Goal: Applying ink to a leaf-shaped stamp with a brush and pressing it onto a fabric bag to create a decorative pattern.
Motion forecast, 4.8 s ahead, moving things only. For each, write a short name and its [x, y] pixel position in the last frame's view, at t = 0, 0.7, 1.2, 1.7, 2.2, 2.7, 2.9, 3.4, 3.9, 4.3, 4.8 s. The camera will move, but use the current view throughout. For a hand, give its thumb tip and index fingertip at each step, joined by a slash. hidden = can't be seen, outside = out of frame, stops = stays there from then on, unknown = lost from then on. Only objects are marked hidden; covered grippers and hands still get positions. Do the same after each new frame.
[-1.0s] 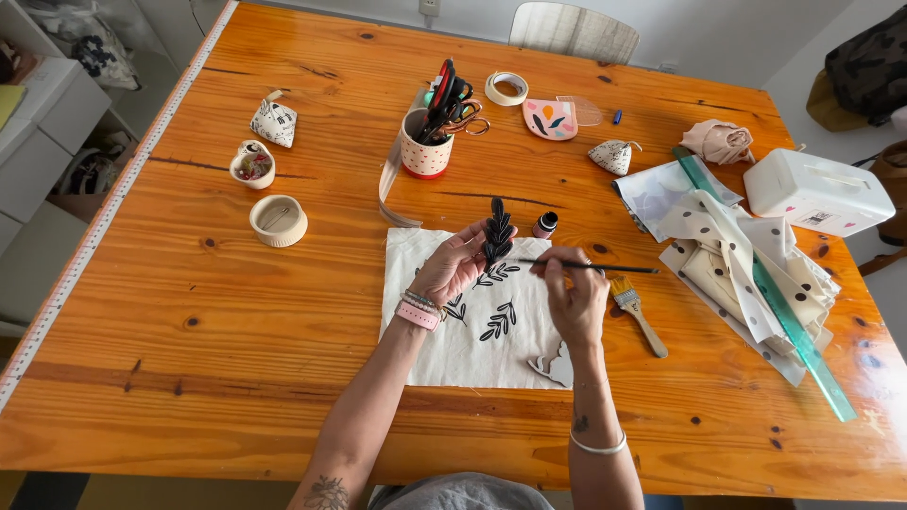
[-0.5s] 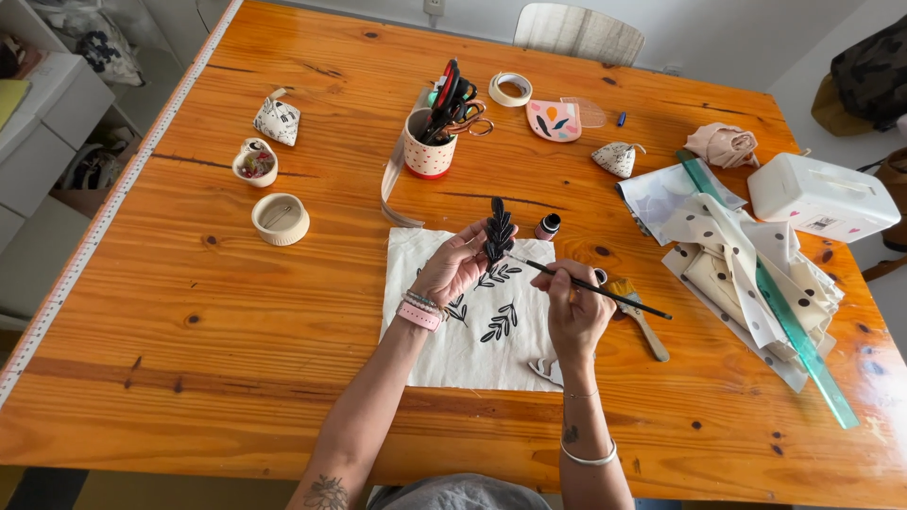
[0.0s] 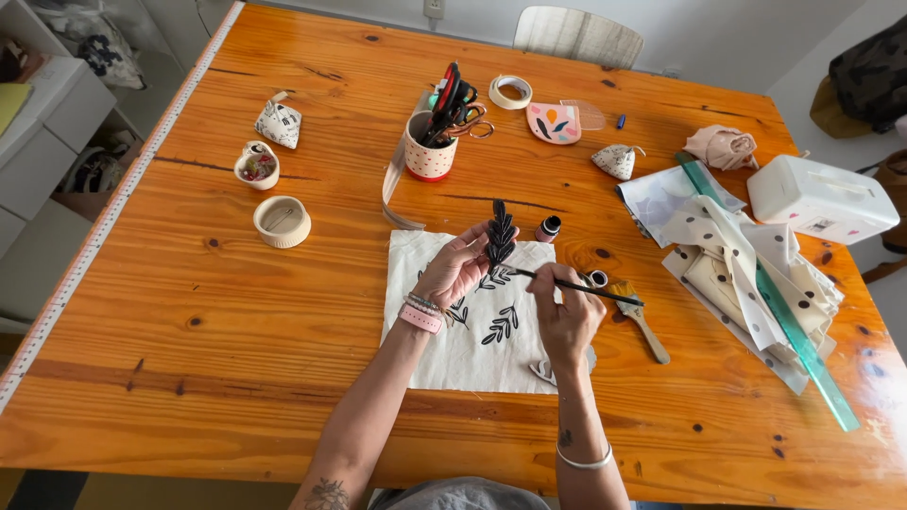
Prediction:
leaf-shaped stamp: [500, 235] [505, 239] [505, 239] [505, 238] [506, 242] [500, 235] [507, 243] [476, 269] [441, 328] [426, 329] [402, 318]
thin black paintbrush: [572, 285] [582, 282] [589, 274] [590, 255] [587, 270] [619, 313] [609, 337] [612, 347] stops
grey flower-shaped stamp: [550, 371] [550, 371] [550, 371] [550, 371] [550, 371] [550, 371] [550, 371] [569, 386] [562, 382] [592, 368] [592, 368]
left hand: [490, 234]/[499, 217] [495, 239]/[505, 223] [495, 236]/[506, 220] [495, 237]/[506, 221] [496, 242]/[506, 226] [490, 235]/[499, 219] [498, 242]/[505, 227] [479, 276]/[464, 256] [446, 339]/[425, 310] [432, 339]/[404, 313] [412, 323]/[382, 305]
right hand: [544, 268]/[535, 279] [551, 261]/[539, 275] [554, 257]/[544, 275] [562, 244]/[546, 260] [554, 256]/[540, 270] [616, 312]/[610, 303] [612, 326]/[601, 310] [543, 372]/[546, 331] [545, 378]/[543, 342] [495, 333]/[489, 310] [429, 264]/[436, 245]

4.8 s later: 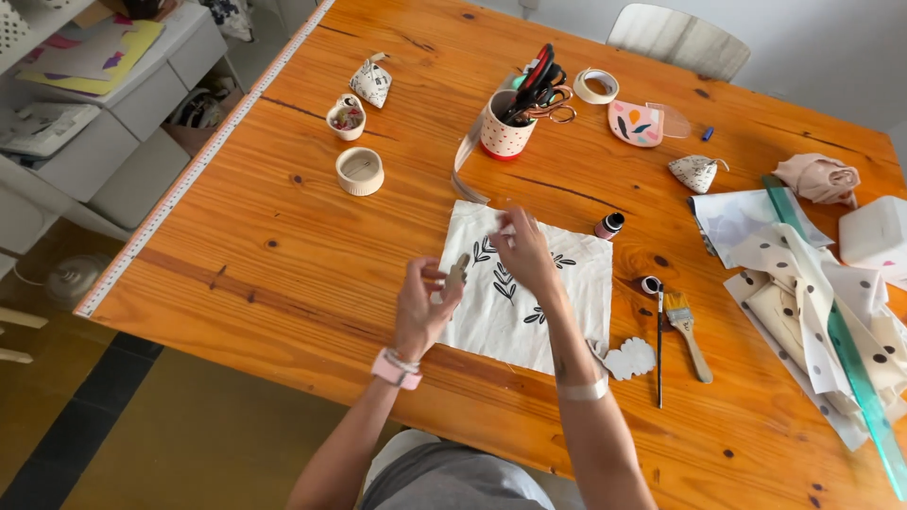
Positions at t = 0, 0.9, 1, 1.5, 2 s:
leaf-shaped stamp: [456, 278] [585, 273] [589, 276] [596, 268] [510, 305]
left hand: [465, 283]/[440, 262] [450, 328]/[424, 317] [456, 318]/[442, 321] [459, 325]/[467, 317] [467, 353]/[453, 343]
right hand: [489, 235]/[499, 218] [584, 288]/[589, 277] [584, 293]/[590, 284] [589, 282]/[594, 275] [531, 303]/[526, 293]

